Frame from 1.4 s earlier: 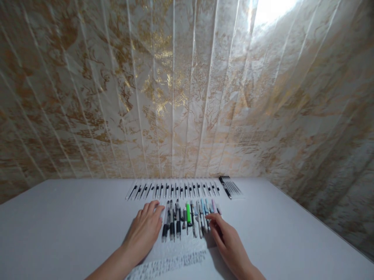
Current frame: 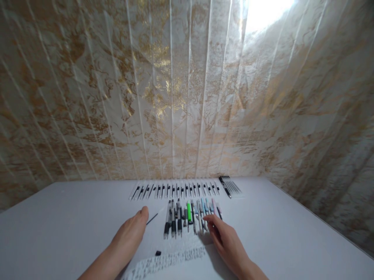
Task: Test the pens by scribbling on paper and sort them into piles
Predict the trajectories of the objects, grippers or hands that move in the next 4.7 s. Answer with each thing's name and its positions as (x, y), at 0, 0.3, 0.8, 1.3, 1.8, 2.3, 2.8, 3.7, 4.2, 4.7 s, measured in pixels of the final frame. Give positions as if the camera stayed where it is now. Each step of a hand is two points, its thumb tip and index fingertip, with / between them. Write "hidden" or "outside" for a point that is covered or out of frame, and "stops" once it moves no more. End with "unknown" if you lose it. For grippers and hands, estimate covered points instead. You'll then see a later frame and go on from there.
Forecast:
clear pen barrel: (139, 215) (162, 244) (176, 244) (163, 221) (154, 215) (164, 230) (169, 233) (176, 223) (176, 223) (177, 225)
thin black ink refill: (152, 219) (177, 233) (206, 227) hidden hidden hidden hidden hidden hidden hidden
small black pen end plug: (158, 254) (158, 254) (158, 254) (158, 254) (167, 240) (175, 227) hidden hidden hidden hidden
left hand: (141, 225)/(146, 224) (163, 243)/(162, 245) (182, 245)/(179, 247) (163, 221)/(165, 218) (157, 211)/(161, 215) (169, 228)/(171, 229) (173, 233)/(176, 228) (178, 221)/(182, 215) (178, 225)/(184, 215) (177, 229)/(184, 214)
right hand: (211, 228)/(204, 223) (195, 229)/(191, 222) (222, 212)/(214, 221) (183, 240)/(177, 224) (168, 238)/(160, 238) (177, 229)/(170, 232) (172, 229)/(177, 246) (180, 212)/(186, 236) (178, 217)/(183, 232) (180, 213)/(186, 232)

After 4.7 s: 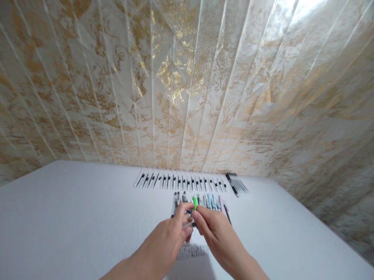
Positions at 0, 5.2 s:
clear pen barrel: (189, 222) (249, 185)
right hand: (193, 210)/(199, 230) (248, 184)/(249, 182)

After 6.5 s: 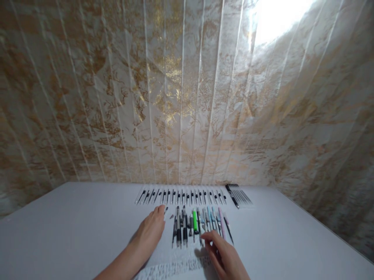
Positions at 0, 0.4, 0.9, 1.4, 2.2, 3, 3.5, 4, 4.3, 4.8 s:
clear pen with black grip: (164, 212) (192, 240) (201, 249) (201, 249) (206, 239) (205, 243) (205, 240) (215, 232) (211, 239) (211, 238)
thin black ink refill: (174, 229) (174, 229) (175, 224) (161, 223) (157, 245) (158, 246) (159, 244) (159, 236) (161, 240) (162, 241)
left hand: (159, 221)/(166, 213) (175, 255)/(182, 253) (172, 238)/(179, 219) (153, 234)/(159, 233) (143, 246)/(142, 258) (144, 246)/(142, 255) (145, 245)/(144, 254) (145, 240)/(140, 245) (146, 244)/(142, 248) (146, 246)/(141, 252)
right hand: (206, 246)/(201, 241) (197, 252)/(192, 246) (212, 235)/(210, 246) (211, 236)/(210, 246) (214, 235)/(214, 240) (213, 235)/(214, 243) (214, 234)/(214, 241) (222, 227)/(226, 238) (218, 230)/(224, 241) (218, 229)/(223, 242)

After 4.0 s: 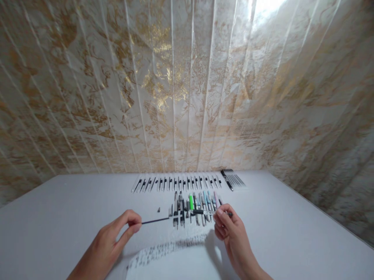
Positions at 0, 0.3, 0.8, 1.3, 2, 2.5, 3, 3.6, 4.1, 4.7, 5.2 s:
clear pen with black grip: (210, 213) (207, 220) (206, 219) (191, 231) (195, 216) (193, 222) (192, 220) (195, 220) (210, 212) (232, 231) (234, 235)
thin black ink refill: (155, 221) (157, 224) (158, 225) (163, 230) hidden hidden hidden hidden hidden hidden hidden
clear pen cap with black clip: (170, 211) (170, 211) (170, 211) (170, 211) (170, 211) (170, 211) (170, 211) (170, 211) (170, 211) (168, 207) (184, 249)
small metal pen tip: (158, 210) (158, 210) (158, 210) (158, 210) (165, 211) (170, 217) (169, 215) (172, 217) (188, 205) (203, 220) (204, 224)
left hand: (142, 225)/(137, 230) (143, 229)/(139, 232) (143, 230)/(139, 236) (153, 217)/(158, 213) (165, 214)/(166, 218) (170, 219)/(170, 223) (170, 218)/(170, 221) (173, 224)/(173, 227) (166, 219)/(170, 205) (166, 211)/(165, 206) (179, 258)/(183, 244)
right hand: (217, 208)/(220, 218) (213, 212)/(218, 221) (213, 210)/(218, 221) (200, 225)/(204, 230) (203, 220)/(201, 221) (202, 223)/(200, 227) (207, 217)/(209, 230) (204, 218)/(205, 220) (221, 206)/(210, 208) (212, 225)/(215, 231) (211, 231)/(215, 239)

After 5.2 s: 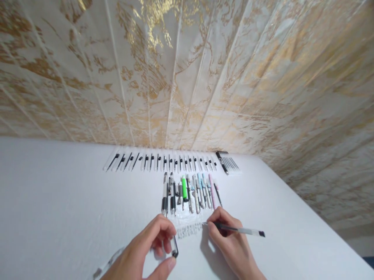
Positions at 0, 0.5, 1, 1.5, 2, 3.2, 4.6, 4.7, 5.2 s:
clear pen with black grip: (235, 229) (233, 230) (234, 230) (236, 232) (238, 234) (197, 242) (250, 166) (252, 168) (272, 181)
clear pen cap with black clip: (174, 246) (175, 248) (175, 250) (175, 250) (174, 246) (167, 218) hidden hidden hidden
left hand: (169, 260)/(174, 243) (169, 263)/(174, 249) (168, 263)/(174, 247) (168, 263)/(175, 248) (176, 249)/(185, 253) (163, 215)/(163, 219) unknown
right hand: (208, 223)/(212, 231) (207, 224)/(212, 233) (208, 222)/(213, 230) (209, 222)/(213, 230) (209, 224)/(214, 232) (177, 222)/(177, 220) (236, 165)/(237, 161) (236, 165)/(237, 161) (246, 177)/(242, 169)

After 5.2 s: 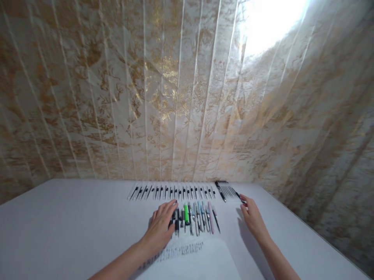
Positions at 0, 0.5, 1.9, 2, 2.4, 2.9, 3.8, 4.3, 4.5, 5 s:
clear pen with black grip: (172, 219) hidden (210, 217) (211, 218) (212, 220) (211, 222) (208, 237) (186, 242) (214, 220) (211, 222)
thin black ink refill: hidden (165, 210) (168, 233) (168, 235) (167, 235) (165, 234) (166, 233) hidden hidden hidden
left hand: (169, 225)/(179, 207) (147, 237)/(169, 218) (152, 238)/(157, 245) (153, 239)/(157, 246) (152, 238)/(156, 245) (152, 235)/(158, 241) (153, 232)/(159, 237) (169, 222)/(175, 211) (170, 210)/(176, 198) (155, 226)/(170, 220)
right hand: (242, 203)/(238, 196) (237, 208)/(236, 202) (224, 213)/(223, 216) (225, 214)/(223, 216) (227, 215)/(225, 217) (224, 215)/(222, 219) (217, 229)/(218, 238) (202, 237)/(203, 240) (218, 224)/(218, 230) (218, 224)/(217, 229)

